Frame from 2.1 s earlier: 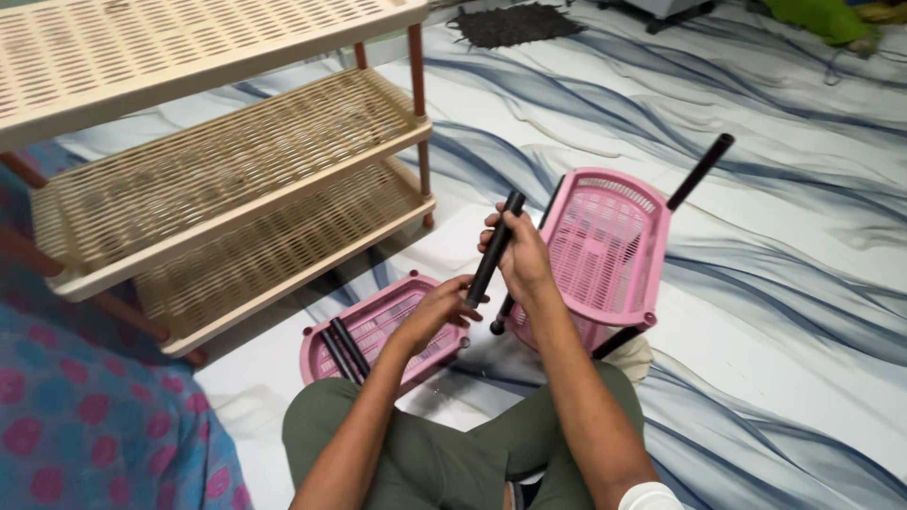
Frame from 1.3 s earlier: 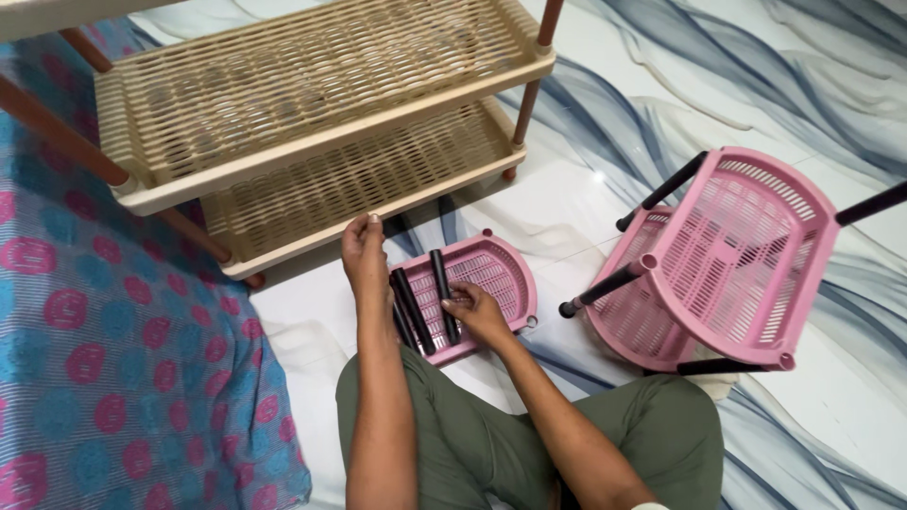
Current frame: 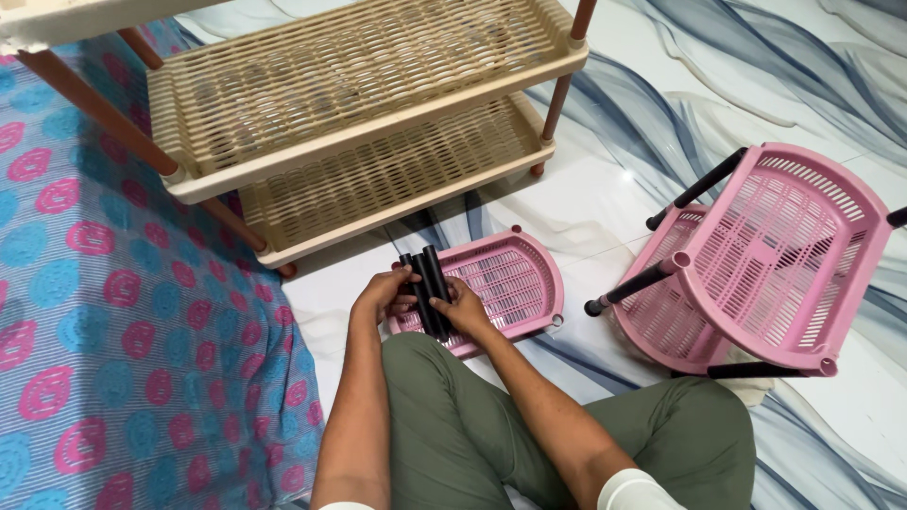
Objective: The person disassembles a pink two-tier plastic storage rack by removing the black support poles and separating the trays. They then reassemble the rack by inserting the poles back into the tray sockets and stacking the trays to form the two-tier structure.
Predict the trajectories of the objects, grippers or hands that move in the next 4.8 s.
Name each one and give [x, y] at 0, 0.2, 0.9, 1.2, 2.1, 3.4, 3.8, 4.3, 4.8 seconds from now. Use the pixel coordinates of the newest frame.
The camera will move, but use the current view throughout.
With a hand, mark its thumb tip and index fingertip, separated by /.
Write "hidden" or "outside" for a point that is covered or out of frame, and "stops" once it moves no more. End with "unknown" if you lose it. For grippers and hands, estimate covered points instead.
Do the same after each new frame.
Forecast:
pink two-tier rack: [765, 266] [765, 266] [765, 266] [765, 266] [765, 266] [765, 266] [754, 263] [725, 245] [727, 255]
black pole: [439, 288] [442, 288] [502, 277] [501, 278] [510, 273] [535, 278] stops
black pole: [427, 295] [430, 295] [495, 292] [489, 284] [489, 280] [505, 278] stops
black pole: [414, 290] [417, 290] [484, 297] [480, 288] [478, 283] [495, 282] stops
left hand: [407, 267]/[416, 280] [416, 267]/[423, 283] [490, 274]/[484, 282] [481, 265]/[478, 271] [487, 271]/[482, 276] [476, 216]/[485, 223] [711, 343]/[684, 275] [685, 212]/[644, 161] [676, 276]/[673, 216]
right hand: [432, 302]/[443, 279] [437, 302]/[445, 278] [495, 292]/[503, 271] [493, 285]/[500, 266] [501, 285]/[511, 267] [590, 309]/[595, 288] [806, 342]/[808, 330] [670, 326]/[698, 295] [866, 329]/[894, 316]

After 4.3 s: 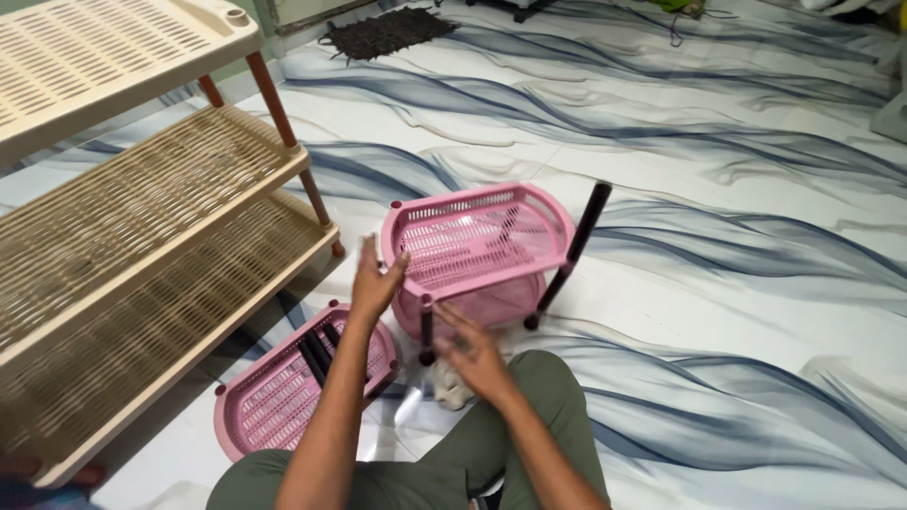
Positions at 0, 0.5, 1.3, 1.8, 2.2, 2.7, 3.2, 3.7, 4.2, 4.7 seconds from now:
pink two-tier rack: [476, 255] [481, 262] [476, 243] [491, 254] [498, 260] [492, 254] [494, 258] stops
black pole: [320, 353] [320, 353] [320, 353] [320, 353] [320, 353] [320, 353] [320, 353] [320, 353] [320, 353] [309, 377]
black pole: [312, 361] [312, 361] [312, 361] [312, 361] [312, 361] [312, 361] [312, 361] [312, 361] [312, 361] [300, 384]
black pole: [588, 224] [588, 224] [588, 224] [486, 283] [448, 280] [447, 256] [422, 245] [384, 266] [334, 354] [323, 357]
left hand: [411, 249]/[368, 224] [429, 301]/[400, 257] [408, 223]/[394, 190] [478, 346]/[467, 271] [491, 329]/[464, 282] [487, 318]/[464, 281] [493, 327]/[471, 288] [399, 327]/[386, 280] [252, 319]/[267, 331] [306, 352]/[301, 363]
right hand: [445, 342]/[453, 307] [562, 274]/[573, 256] [522, 302]/[536, 291] [472, 303]/[489, 294] [450, 259]/[457, 246] [459, 260]/[454, 275] [452, 271]/[431, 268] [416, 238]/[409, 219] [345, 340]/[340, 330] [330, 357]/[336, 350]

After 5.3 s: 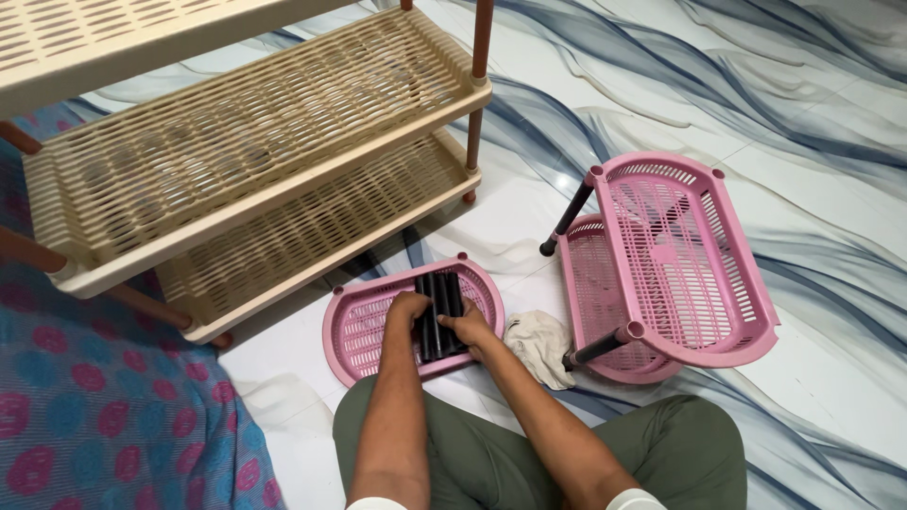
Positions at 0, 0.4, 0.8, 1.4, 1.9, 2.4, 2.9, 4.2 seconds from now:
black pole: [442, 312] [444, 315] [466, 299] [456, 307] [455, 306] [452, 307] [459, 296] [469, 293]
black pole: [432, 315] [434, 317] [456, 304] [445, 300] [447, 298] [443, 299] [455, 286] [461, 287]
black pole: [422, 317] [424, 318] [445, 309] [433, 296] [439, 289] [436, 290] [451, 276] [457, 277]
black pole: [455, 310] [455, 312] [480, 291] [463, 312] [460, 317] [464, 322] [464, 322] [471, 311]
left hand: [430, 300]/[424, 303] [438, 304]/[432, 306] [456, 295]/[456, 296] [445, 295]/[442, 289] [427, 288]/[423, 286] [404, 304]/[399, 303] [415, 293]/[417, 295] [422, 280]/[413, 289]
right hand: [438, 318]/[445, 301] [432, 324]/[436, 309] [465, 308]/[463, 291] [447, 309]/[441, 306] [452, 325]/[459, 314] [473, 350]/[484, 321] [471, 349]/[477, 330] [484, 323]/[505, 291]

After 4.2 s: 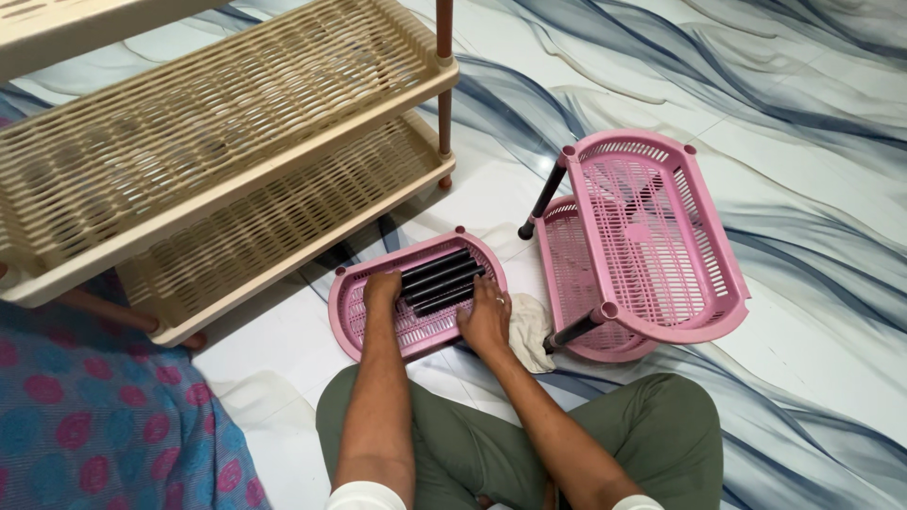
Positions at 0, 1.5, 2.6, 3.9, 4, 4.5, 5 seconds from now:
black pole: [438, 275] [463, 277] stops
black pole: [434, 265] [457, 270] stops
black pole: [446, 299] [474, 296] stops
black pole: hidden [713, 323] [671, 319] [632, 336] [632, 338] [634, 332] [626, 334]
left hand: [398, 269]/[390, 279] [612, 314]/[596, 286] [566, 240]/[555, 226] [610, 359]/[605, 335] [613, 352]/[607, 331] [612, 360]/[609, 341] [610, 364]/[605, 342]
right hand: [462, 310]/[482, 277] [709, 320]/[720, 302] [665, 301]/[667, 293] [613, 314]/[623, 309] [617, 319]/[629, 314] [617, 315]/[624, 309] [609, 317]/[612, 314]

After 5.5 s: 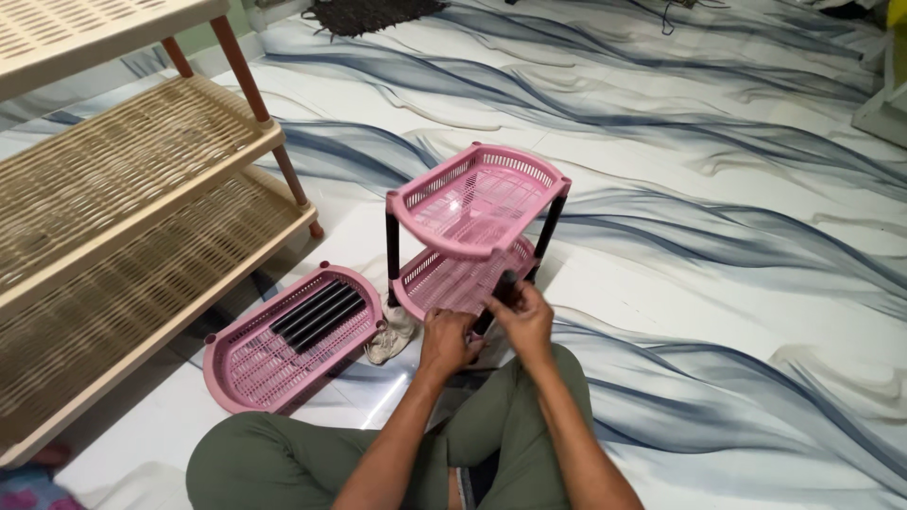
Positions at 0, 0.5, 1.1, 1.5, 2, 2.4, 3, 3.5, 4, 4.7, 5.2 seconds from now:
pink two-tier rack: [475, 234] [471, 264] [477, 259] [487, 258] [485, 243] [505, 224] [497, 238] stops
black pole: [495, 302] [520, 287] [537, 274] [530, 275] [562, 267] [564, 294] [459, 289] [344, 326] [336, 341] [335, 351] [335, 351]
left hand: [485, 346]/[476, 329] [519, 372]/[490, 352] [534, 356]/[500, 334] [538, 360]/[506, 342] [533, 341]/[505, 318] [518, 316]/[511, 304] [405, 329]/[414, 325] [300, 338]/[303, 339] [294, 347]/[294, 349] [297, 308]/[288, 297] [385, 300]/[383, 278]
right hand: [489, 300]/[498, 288] [521, 249]/[504, 261] [529, 238]/[527, 248] [549, 242]/[515, 247] [581, 251]/[565, 233] [570, 294]/[574, 268] [460, 298]/[473, 272] [353, 312]/[374, 293] [354, 328]/[368, 306] [431, 360]/[431, 348] [488, 319]/[492, 309]

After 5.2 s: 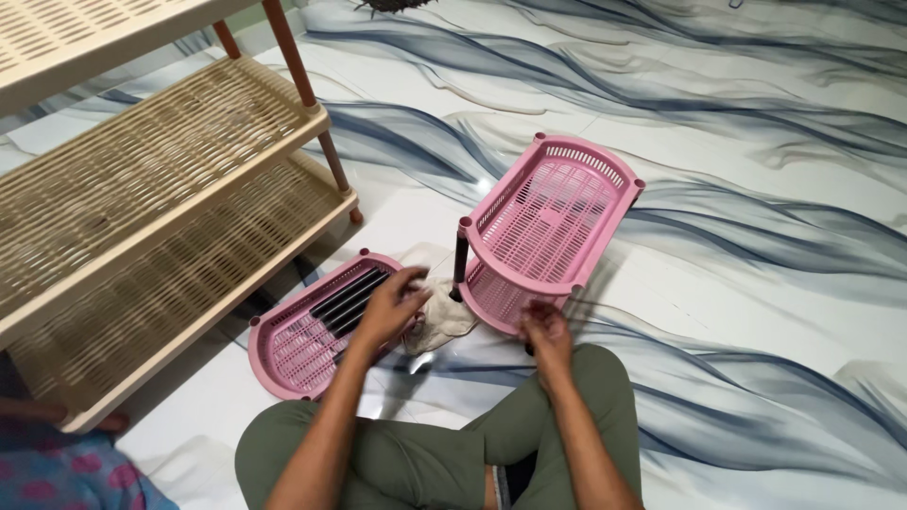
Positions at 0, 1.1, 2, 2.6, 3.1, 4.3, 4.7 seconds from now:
pink two-tier rack: [546, 229] [572, 237] [566, 234] [561, 231] [553, 227] [544, 262] [535, 261]
left hand: [427, 294]/[424, 272] [554, 307]/[559, 303] [561, 311]/[565, 304] [563, 307]/[561, 303] [500, 291]/[492, 246] [595, 216]/[575, 237] [604, 197]/[585, 221]
right hand: [528, 317]/[531, 307] [590, 285]/[572, 273] [588, 288]/[591, 269] [562, 293]/[561, 284] [529, 328]/[529, 291] [591, 315]/[556, 324] [574, 277]/[565, 292]

